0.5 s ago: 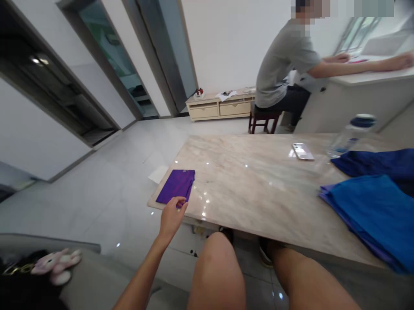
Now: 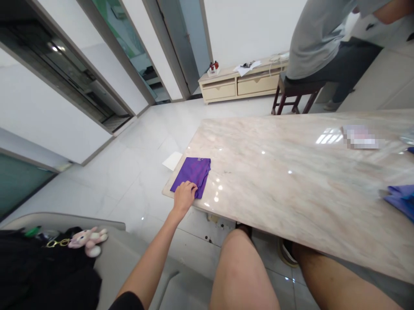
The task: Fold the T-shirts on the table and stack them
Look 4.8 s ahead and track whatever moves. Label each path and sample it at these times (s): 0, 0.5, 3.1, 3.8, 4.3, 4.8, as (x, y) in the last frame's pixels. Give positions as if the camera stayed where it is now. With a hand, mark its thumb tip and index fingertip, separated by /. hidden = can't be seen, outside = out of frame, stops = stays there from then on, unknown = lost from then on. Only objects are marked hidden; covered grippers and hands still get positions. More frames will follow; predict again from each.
purple T-shirt with pink striped sleeve: (193, 176) (189, 167) hidden (266, 200) (261, 196) (315, 241)
left hand: (194, 188)/(195, 190) (166, 114)/(162, 125) outside/(339, 265) (246, 195)/(247, 189) (254, 186)/(251, 183) (241, 209)/(237, 195)

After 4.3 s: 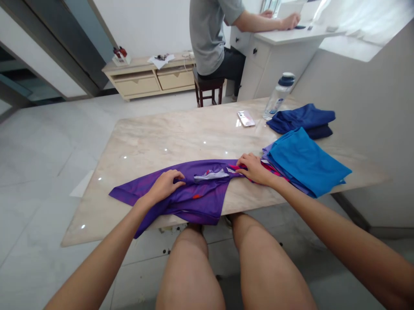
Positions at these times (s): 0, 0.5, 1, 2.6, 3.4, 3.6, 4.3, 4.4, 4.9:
purple T-shirt with pink striped sleeve: (194, 190) (207, 222) outside (184, 212) (197, 203) (202, 207) (202, 181) (201, 181) (199, 179)
left hand: (186, 183)/(184, 180) (145, 229)/(145, 212) unknown
right hand: (236, 170)/(237, 168) (297, 138)/(290, 136) unknown

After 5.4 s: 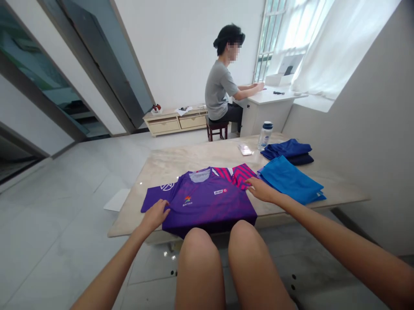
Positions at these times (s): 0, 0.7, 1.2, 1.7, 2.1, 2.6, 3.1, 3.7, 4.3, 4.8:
purple T-shirt with pink striped sleeve: (206, 201) (204, 200) (203, 199) (205, 196) (207, 199) (208, 195) (207, 183) (207, 187) (211, 189) (211, 189)
left hand: (168, 208)/(169, 206) (149, 198)/(147, 201) (147, 197)/(147, 199) (179, 184)/(177, 179) (178, 185)/(173, 181) (181, 168)/(178, 167) (180, 159)/(178, 160) (181, 201)/(184, 202) (183, 219)/(195, 226) (214, 304)/(198, 279)
right hand: (248, 186)/(242, 183) (245, 169)/(254, 171) (251, 165)/(256, 166) (234, 172)/(231, 173) (230, 174)/(230, 168) (226, 155)/(227, 153) (232, 148)/(230, 149) (240, 191)/(236, 193) (251, 211)/(239, 213) outside/(285, 297)

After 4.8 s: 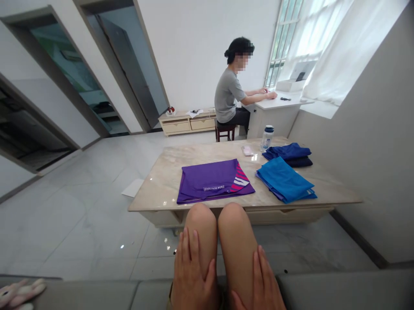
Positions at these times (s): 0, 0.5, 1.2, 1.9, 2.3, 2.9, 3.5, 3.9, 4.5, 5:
left hand: (205, 257)/(194, 233) (202, 251)/(183, 226) (205, 252)/(187, 230) (206, 252)/(187, 229) (206, 251)/(186, 229) (206, 252)/(187, 229) (206, 251)/(186, 229) (206, 252)/(186, 229) (206, 251)/(185, 228) (179, 236)/(185, 234)
right hand: (234, 286)/(258, 256) (235, 259)/(261, 235) (237, 259)/(260, 234) (238, 261)/(261, 235) (239, 262)/(262, 236) (240, 262)/(262, 235) (240, 263)/(264, 236) (241, 263)/(264, 236) (243, 262)/(264, 236) (264, 246)/(259, 236)

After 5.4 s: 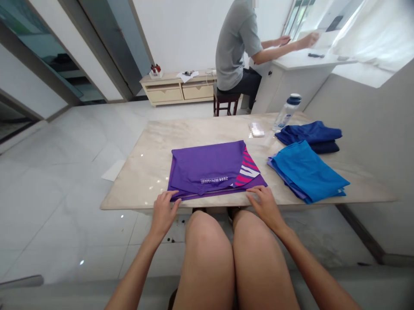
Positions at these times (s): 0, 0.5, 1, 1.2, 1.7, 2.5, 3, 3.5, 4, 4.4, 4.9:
purple T-shirt with pink striped sleeve: (213, 170) (212, 170) (211, 177) (209, 178) (220, 183) (209, 179) (200, 182) (190, 182) (192, 182) (193, 182) (189, 180)
left hand: (179, 197)/(179, 192) (171, 198)/(174, 197) (163, 208)/(167, 209) (158, 206)/(161, 206) (223, 173)/(226, 174) (259, 184)/(258, 180) (233, 182)/(233, 182) (183, 182)/(185, 185) (174, 186)/(176, 191) (168, 186)/(171, 190) (163, 187)/(162, 192)
right hand: (248, 193)/(246, 191) (246, 191)/(243, 191) (258, 201)/(253, 197) (266, 203)/(261, 204) (279, 174)/(274, 174) (253, 160)/(256, 165) (236, 154)/(238, 155) (196, 151)/(197, 152) (193, 156)/(190, 151) (180, 154)/(184, 155) (185, 147)/(183, 146)

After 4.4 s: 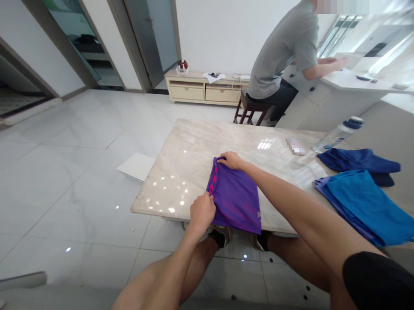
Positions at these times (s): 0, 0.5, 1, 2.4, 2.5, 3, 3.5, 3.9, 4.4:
purple T-shirt with pink striped sleeve: (234, 195) (227, 191) (219, 192) (226, 197) (230, 194) (230, 177) (238, 195) (232, 197) (253, 195)
left hand: (210, 196)/(209, 200) (202, 196)/(198, 201) (196, 187)/(192, 180) (210, 181)/(205, 185) (213, 178)/(208, 182) (204, 170)/(199, 171) (207, 178)/(200, 184) (211, 200)/(209, 208) (211, 192)/(204, 196)
right hand: (217, 160)/(219, 161) (226, 154)/(222, 152) (252, 192)/(253, 193) (244, 181)/(247, 184) (248, 177)/(248, 179) (261, 160)/(263, 162) (256, 158)/(258, 160) (247, 183)/(253, 187) (261, 181)/(270, 183)

